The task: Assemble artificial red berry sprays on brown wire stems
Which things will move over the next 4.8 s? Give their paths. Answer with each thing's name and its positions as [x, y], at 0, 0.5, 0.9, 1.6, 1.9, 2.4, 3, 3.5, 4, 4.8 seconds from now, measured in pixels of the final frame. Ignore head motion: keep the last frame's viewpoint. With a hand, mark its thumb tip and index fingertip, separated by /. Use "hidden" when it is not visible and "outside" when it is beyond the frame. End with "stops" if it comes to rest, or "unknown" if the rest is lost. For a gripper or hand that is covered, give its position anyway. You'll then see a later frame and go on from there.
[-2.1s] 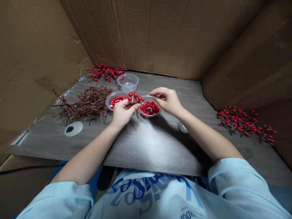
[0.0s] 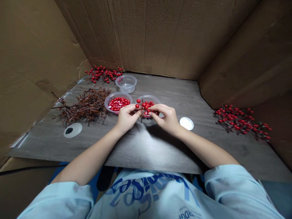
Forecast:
brown wire stem with red berries: [143, 108] [160, 116] [181, 109] [193, 121] [194, 123] [194, 123] [194, 124] [194, 123] [193, 119] [168, 109]
left hand: [144, 111]/[144, 111] [160, 119]/[160, 119] [170, 113]/[174, 111] [186, 119]/[188, 117] [189, 120]/[191, 118] [191, 120]/[195, 120] [190, 122]/[194, 121] [189, 119]/[191, 118] [184, 115]/[186, 112] [165, 116]/[164, 117]
right hand: [151, 112]/[147, 111] [166, 110]/[162, 108] [187, 106]/[186, 107] [200, 118]/[198, 119] [200, 119]/[198, 120] [200, 120]/[199, 121] [200, 121]/[199, 121] [200, 121]/[199, 122] [201, 118]/[199, 119] [174, 104]/[175, 106]

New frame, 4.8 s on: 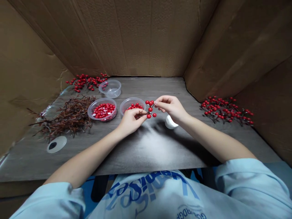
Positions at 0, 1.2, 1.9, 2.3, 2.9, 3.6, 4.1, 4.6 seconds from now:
brown wire stem with red berries: [150, 109] [114, 101] [116, 102] [118, 104] [118, 104] [110, 99] [112, 100] [114, 101]
red artificial berry: hidden hidden [126, 106] [127, 108] [126, 109] [118, 101] [120, 103] [122, 104]
left hand: [149, 116]/[149, 117] [122, 108]/[120, 109] [122, 110]/[122, 110] [123, 111]/[123, 111] [124, 111]/[124, 111] [118, 105]/[116, 107] [118, 106]/[117, 107] [121, 108]/[120, 109]
right hand: [154, 103]/[155, 105] [134, 110]/[134, 111] [127, 107]/[127, 104] [127, 109]/[126, 106] [127, 110]/[126, 108] [132, 108]/[129, 110] [132, 108]/[130, 108] [134, 108]/[132, 106]

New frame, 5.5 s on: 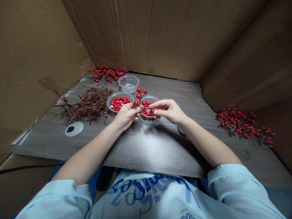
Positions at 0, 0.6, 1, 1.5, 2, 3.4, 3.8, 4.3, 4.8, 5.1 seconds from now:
brown wire stem with red berries: [140, 99] [143, 100] [146, 103] [147, 105] [147, 105] [135, 95] [136, 95] [138, 96] [141, 99] [142, 100]
red artificial berry: [152, 111] [148, 106] [149, 108] [150, 110] [150, 110] hidden hidden hidden hidden hidden
left hand: [145, 108]/[143, 107] [147, 109]/[142, 110] [148, 111]/[142, 112] [148, 112]/[142, 113] [149, 112]/[143, 113] [141, 102]/[136, 105] [142, 103]/[136, 105] [144, 104]/[140, 106] [147, 107]/[143, 109] [148, 108]/[144, 109]
right hand: [153, 113]/[149, 108] [150, 112]/[149, 107] [150, 112]/[149, 110] [150, 113]/[149, 111] [151, 112]/[149, 112] [152, 100]/[149, 99] [150, 106]/[148, 105] [151, 104]/[149, 103] [151, 111]/[150, 109] [152, 110]/[150, 108]

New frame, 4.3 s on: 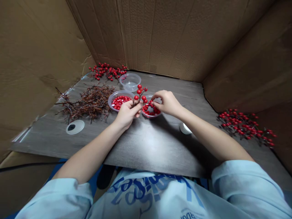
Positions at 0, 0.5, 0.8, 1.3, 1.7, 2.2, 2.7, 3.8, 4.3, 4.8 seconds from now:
brown wire stem with red berries: [141, 95] [143, 98] [144, 99] [144, 99] [144, 100] [146, 100] [146, 99] [199, 116] [200, 119] [199, 126]
red artificial berry: [151, 103] [152, 108] [152, 107] [151, 110] [150, 110] [152, 110] [152, 110] hidden hidden hidden
left hand: [147, 103]/[142, 106] [149, 107]/[145, 109] [150, 108]/[146, 108] [149, 107]/[146, 109] [150, 108]/[147, 108] [151, 109]/[147, 110] [151, 108]/[147, 110] [193, 125]/[186, 122] [190, 116]/[187, 113] [196, 121]/[194, 122]
right hand: [153, 103]/[151, 102] [153, 110]/[152, 109] [154, 109]/[153, 108] [153, 111]/[151, 111] [152, 112]/[151, 111] [154, 112]/[152, 110] [154, 112]/[152, 111] [208, 122]/[205, 121] [206, 125]/[203, 125] [205, 125]/[203, 124]

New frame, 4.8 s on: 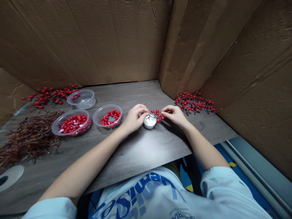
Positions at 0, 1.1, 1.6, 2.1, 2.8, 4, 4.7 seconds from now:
brown wire stem with red berries: [156, 116] [157, 117] [157, 117] [157, 114] [149, 115] [82, 104] [93, 107]
left hand: [148, 113]/[149, 114] [149, 119]/[150, 121] [148, 116]/[149, 117] [146, 115]/[147, 116] [141, 119]/[142, 120] [85, 115]/[88, 115] [94, 118]/[97, 120]
right hand: [161, 113]/[161, 113] [161, 113]/[161, 113] [162, 112]/[162, 112] [163, 111]/[163, 112] [158, 109]/[157, 109] [108, 107]/[107, 108] [98, 114]/[101, 111]

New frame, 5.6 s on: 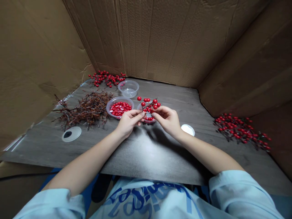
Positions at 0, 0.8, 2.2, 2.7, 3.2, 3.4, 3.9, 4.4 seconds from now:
brown wire stem with red berries: [148, 105] [149, 107] [150, 108] [147, 103] [140, 99] [141, 100] [146, 103] [147, 104]
left hand: [147, 114]/[146, 114] [148, 115]/[146, 116] [149, 115]/[147, 116] [145, 111]/[143, 113] [140, 107]/[138, 109] [141, 108]/[139, 109] [143, 111]/[141, 110] [143, 112]/[143, 112]
right hand: [152, 114]/[152, 113] [152, 116]/[152, 114] [151, 117]/[151, 115] [151, 112]/[149, 109] [150, 117]/[153, 118] [150, 117]/[152, 119] [151, 114]/[147, 112] [150, 115]/[143, 114]

